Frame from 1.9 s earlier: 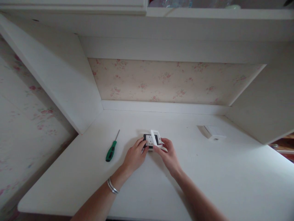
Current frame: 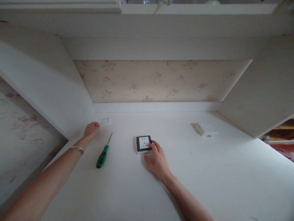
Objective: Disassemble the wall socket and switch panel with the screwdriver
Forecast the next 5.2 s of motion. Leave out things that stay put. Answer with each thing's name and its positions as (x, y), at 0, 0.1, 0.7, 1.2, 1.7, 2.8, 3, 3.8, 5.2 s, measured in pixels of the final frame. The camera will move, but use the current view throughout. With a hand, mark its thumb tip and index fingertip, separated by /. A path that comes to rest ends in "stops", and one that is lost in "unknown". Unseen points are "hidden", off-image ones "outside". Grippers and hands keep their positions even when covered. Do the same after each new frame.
green-handled screwdriver: (104, 153) (104, 153) (108, 151) (140, 153) (156, 133) (146, 130) stops
wall socket box with black-rimmed face: (144, 144) (144, 144) (144, 144) (144, 144) (144, 144) (149, 150) stops
right hand: (148, 157)/(148, 146) (148, 155)/(148, 146) (139, 167)/(136, 162) (138, 167)/(138, 153) (158, 127)/(159, 130) (144, 122)/(148, 125) (144, 124)/(147, 118) (147, 124)/(145, 115) (145, 124)/(144, 116)

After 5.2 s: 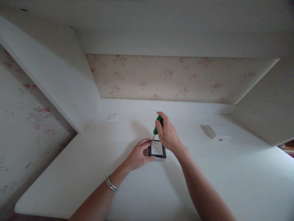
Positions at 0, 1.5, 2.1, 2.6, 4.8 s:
right hand: (158, 122)/(156, 113) (155, 127)/(155, 114) (150, 129)/(151, 114) (151, 128)/(152, 115) (152, 130)/(152, 116)

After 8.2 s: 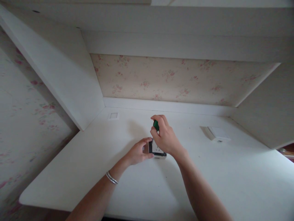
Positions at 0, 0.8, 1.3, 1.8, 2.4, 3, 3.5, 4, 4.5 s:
green-handled screwdriver: (155, 130) (155, 130) (156, 130) (152, 132) (152, 131) (153, 130) (147, 130) (150, 132) (151, 131)
right hand: (154, 127)/(152, 119) (153, 126)/(151, 120) (150, 122)/(161, 123) (149, 126)/(155, 128) (147, 127)/(154, 128) (147, 125)/(154, 123) (142, 129)/(152, 126) (143, 130)/(156, 127) (153, 133)/(149, 129)

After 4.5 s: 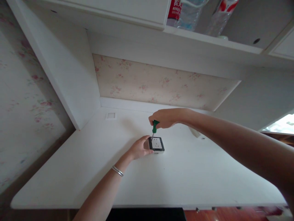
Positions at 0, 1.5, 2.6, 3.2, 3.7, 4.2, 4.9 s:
green-handled screwdriver: (155, 128) (155, 127) (155, 127) (156, 127) (155, 127) (154, 127) (171, 128)
right hand: (157, 129)/(153, 126) (152, 125)/(152, 122) (153, 125)/(150, 122) (153, 127)/(148, 120) (153, 123)/(151, 120) (152, 125)/(151, 121) (173, 122)/(171, 123)

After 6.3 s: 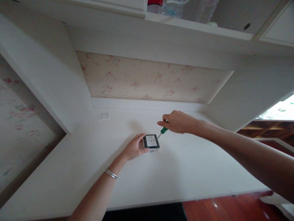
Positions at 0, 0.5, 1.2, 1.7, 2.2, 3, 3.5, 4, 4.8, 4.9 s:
right hand: (160, 123)/(166, 125) (162, 125)/(162, 126) (169, 126)/(163, 131) (157, 119)/(162, 119) (158, 117)/(165, 120) (163, 130)/(158, 123) (165, 128)/(159, 123) (156, 122)/(159, 121) (156, 123)/(159, 122) (159, 126)/(158, 124)

